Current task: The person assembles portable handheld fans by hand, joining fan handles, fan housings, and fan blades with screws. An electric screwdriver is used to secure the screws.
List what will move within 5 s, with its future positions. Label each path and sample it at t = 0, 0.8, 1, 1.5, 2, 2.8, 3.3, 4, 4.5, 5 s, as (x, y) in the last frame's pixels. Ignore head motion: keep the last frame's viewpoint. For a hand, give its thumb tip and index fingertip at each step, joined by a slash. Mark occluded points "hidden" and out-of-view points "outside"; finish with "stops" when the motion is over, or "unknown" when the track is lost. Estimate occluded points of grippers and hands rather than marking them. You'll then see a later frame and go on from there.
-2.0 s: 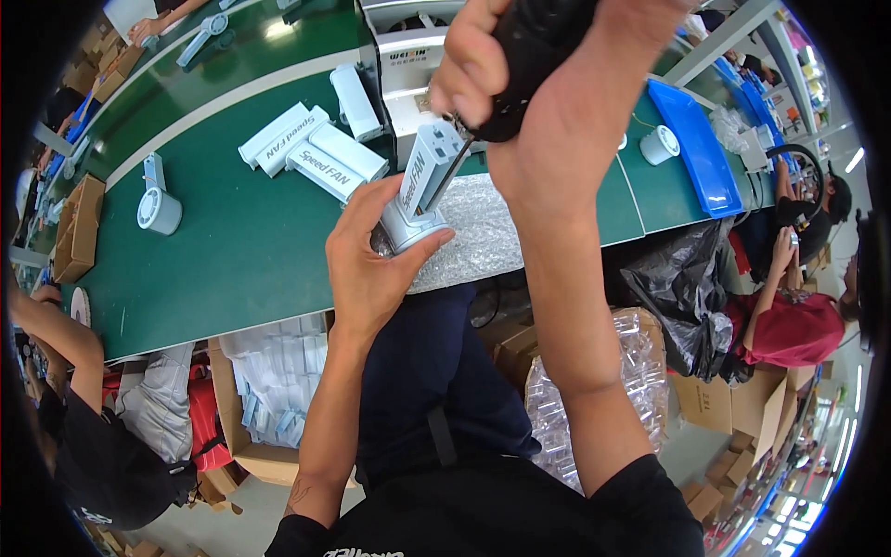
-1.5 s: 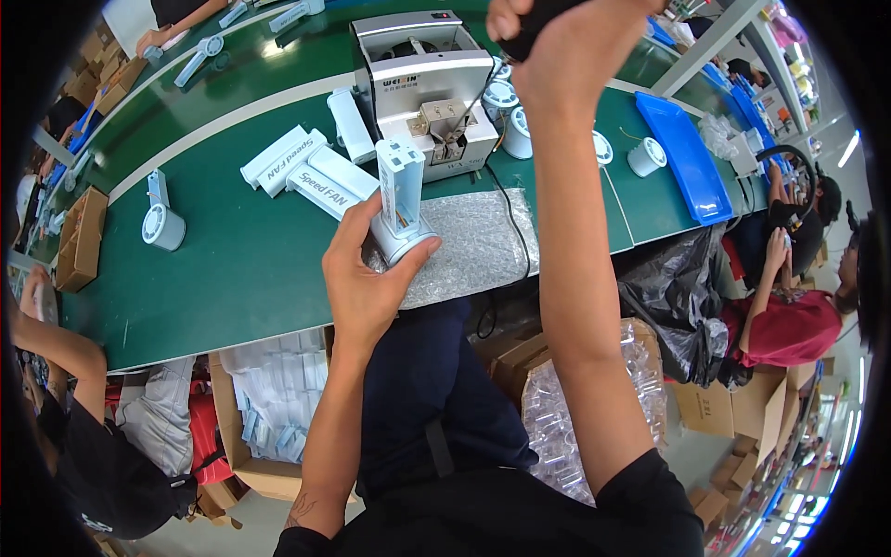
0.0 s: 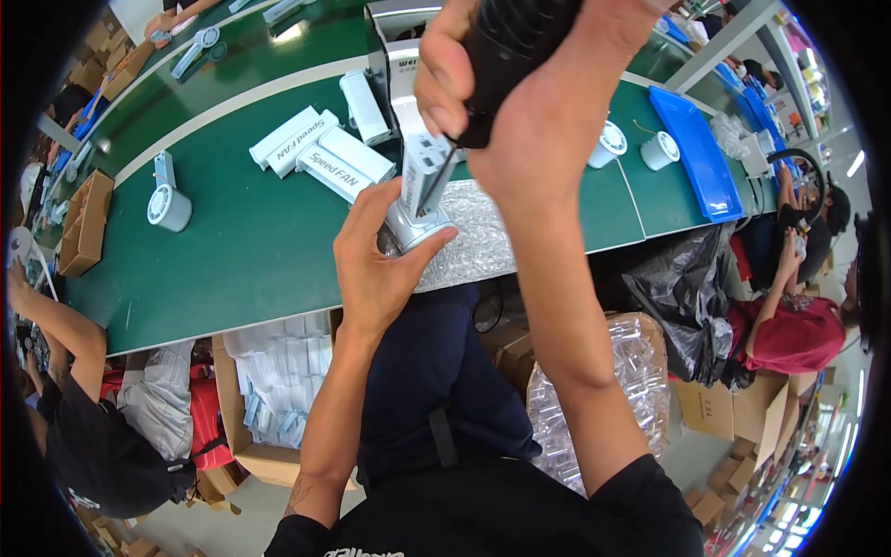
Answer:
black electric screwdriver: (512, 49) (510, 12) (524, 14) (530, 15) (516, 15) (513, 11) (570, 30) (508, 8) (530, 2) (575, 24)

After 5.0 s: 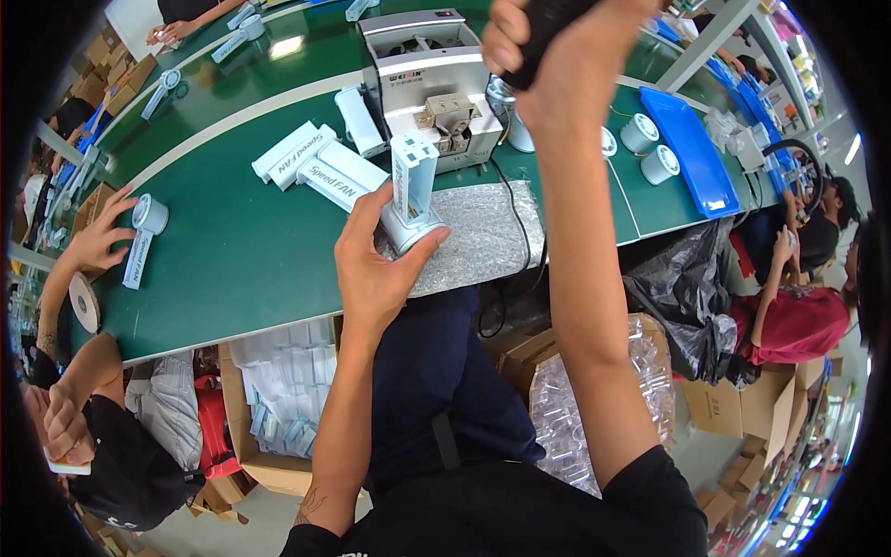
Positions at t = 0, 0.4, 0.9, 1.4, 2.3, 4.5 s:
black electric screwdriver: (547, 31) (501, 63) (487, 68) (490, 68) (484, 75) hidden
light blue assembled fan: (412, 198) (405, 192) (408, 192) hidden hidden (380, 193)
right hand: outside (708, 0)/(486, 25) outside outside outside (781, 90)/(601, 12)

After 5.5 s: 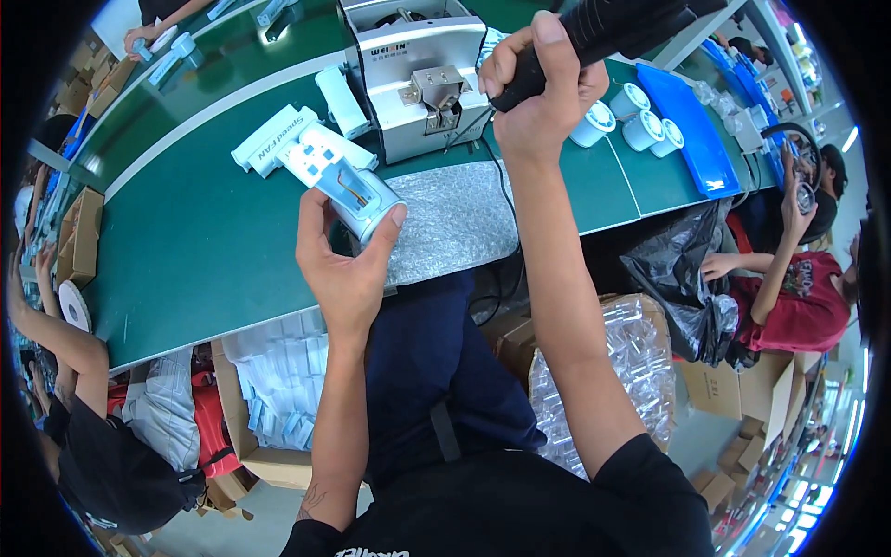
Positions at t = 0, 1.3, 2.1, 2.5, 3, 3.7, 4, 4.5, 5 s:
black electric screwdriver: (599, 31) outside hidden hidden outside outside stops
light blue assembled fan: (351, 192) (360, 186) (377, 183) (373, 188) (316, 191) (249, 216) (173, 210) (145, 208) (145, 208)
light blue Speed FAN handle: (343, 102) (343, 102) (343, 102) (343, 102) (343, 102) (343, 102) (343, 102) (343, 102) (314, 116)
light blue round fan housing: (665, 138) (665, 138) (665, 138) (665, 138) (665, 138) (665, 138) (665, 138) (665, 138) (648, 131)
left hand: (396, 209)/(350, 170) (402, 208)/(350, 180) (410, 212)/(366, 177) (407, 214)/(365, 179) (352, 206)/(312, 171) (282, 235)/(246, 194) (172, 214)/(154, 207) (327, 91)/(315, 72) (314, 110)/(330, 88)
right hand: (549, 24)/(516, 43) (559, 13)/(508, 47) outside outside (519, 30)/(527, 15) (474, 178)/(473, 178) (468, 189)/(470, 188) (531, 264)/(519, 266) (679, 103)/(648, 92)

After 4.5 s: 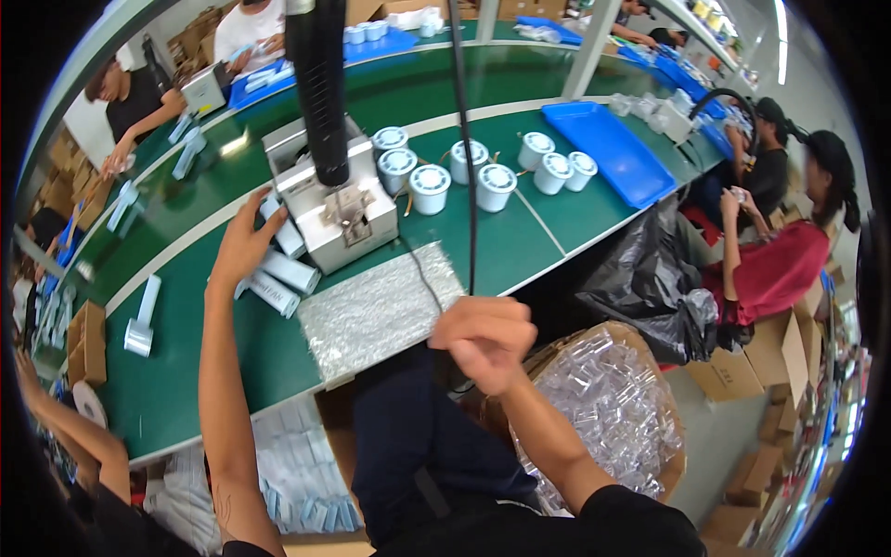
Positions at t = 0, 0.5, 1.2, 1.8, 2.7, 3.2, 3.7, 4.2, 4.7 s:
light blue Speed FAN handle: (283, 227) (269, 242) (267, 243) (289, 252) (364, 281) (290, 270) (274, 280) (302, 275) (304, 258)
light blue round fan housing: (551, 173) (551, 173) (551, 173) (473, 357) (419, 323) (391, 305) stops
light blue round fan housing: (579, 170) (577, 170) (498, 180) stops
left hand: (280, 212)/(269, 194) (273, 231)/(283, 208) (285, 225)/(273, 212) (267, 268)/(246, 282) (340, 296)/(357, 298) (272, 272)/(292, 266) (269, 278)/(290, 265) (302, 275)/(297, 255) (336, 263)/(321, 248)
right hand: (450, 337)/(445, 340) (597, 132)/(567, 132) (523, 205)/(531, 185) (484, 350)/(472, 319) (349, 311)/(345, 297) (359, 296)/(351, 287) (331, 296)/(326, 291) (342, 281)/(332, 273) (369, 272)/(363, 268)

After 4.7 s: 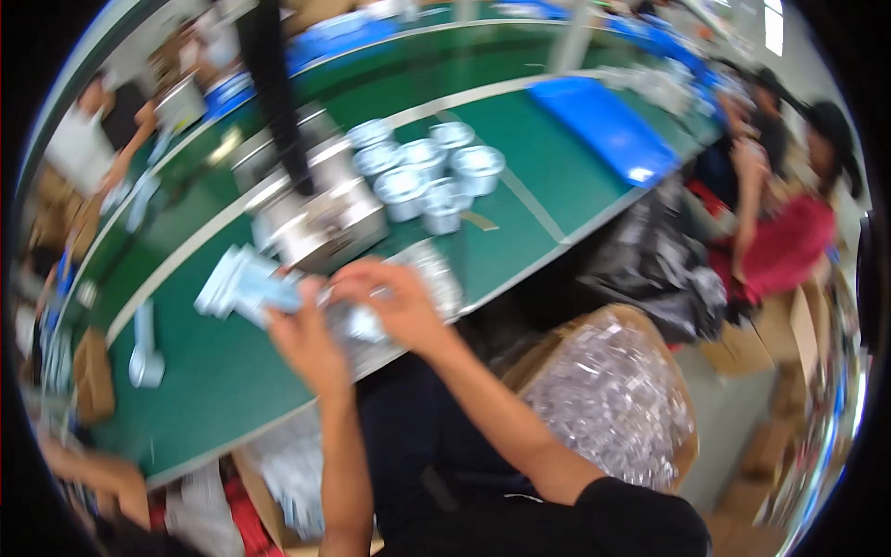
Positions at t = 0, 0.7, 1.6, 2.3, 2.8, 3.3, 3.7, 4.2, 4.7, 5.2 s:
black electric screwdriver: (274, 91) (274, 91) (274, 91) (274, 91) (274, 91) (274, 91) (274, 91) (288, 102) (235, 159) (224, 185)
light blue Speed FAN handle: (267, 291) (271, 312) (285, 293) (372, 271) (377, 303) (390, 292) (381, 276) (295, 283) (295, 285) (298, 278)
light blue round fan housing: (366, 320) (366, 320) (363, 321) (365, 323) (363, 325) (376, 329) (378, 322) (317, 323) stops
left hand: (308, 283)/(292, 269) (302, 292)/(286, 286) (335, 286)/(305, 273) (396, 338)/(354, 275) (399, 337)/(357, 290) (407, 335)/(369, 289) (406, 327)/(368, 283) (340, 326)/(301, 295) stops
right hand: (342, 288)/(337, 284) (345, 308)/(343, 300) (355, 302)/(352, 271) (374, 296)/(360, 253) (385, 316)/(360, 277) (393, 314)/(373, 276) (347, 166)/(389, 95) outside/(308, 66) outside/(226, 102) (242, 15)/(216, 185)

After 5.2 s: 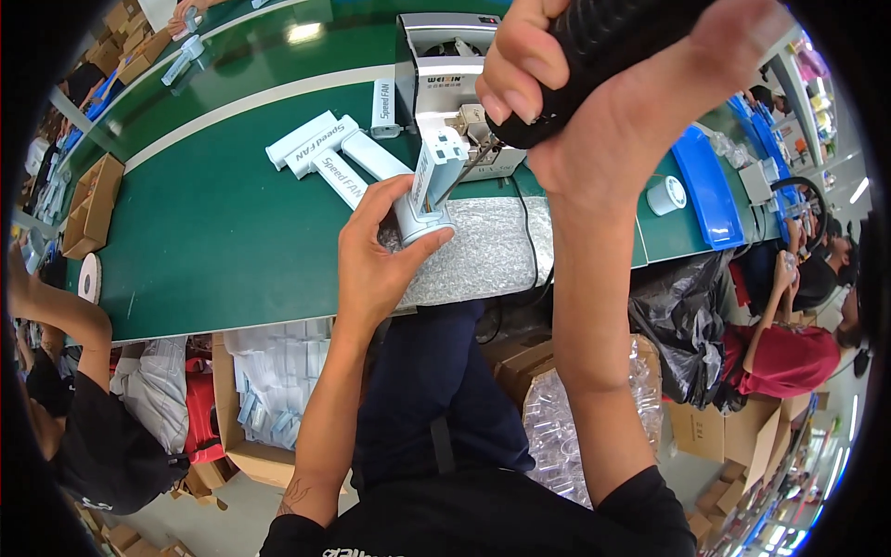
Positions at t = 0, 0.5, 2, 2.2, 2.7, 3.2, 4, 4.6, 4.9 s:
black electric screwdriver: (613, 42) (565, 48) (591, 6) (591, 6) (591, 6) (591, 6) (751, 95) (671, 39) (693, 63)
light blue Speed FAN handle: (439, 167) hidden (525, 175) (525, 175) (525, 175) (525, 175) (515, 212) (482, 192) (478, 155)
light blue round fan housing: (423, 220) hidden (463, 215) (463, 215) (463, 215) (463, 215) (449, 231) (435, 233) (441, 204)

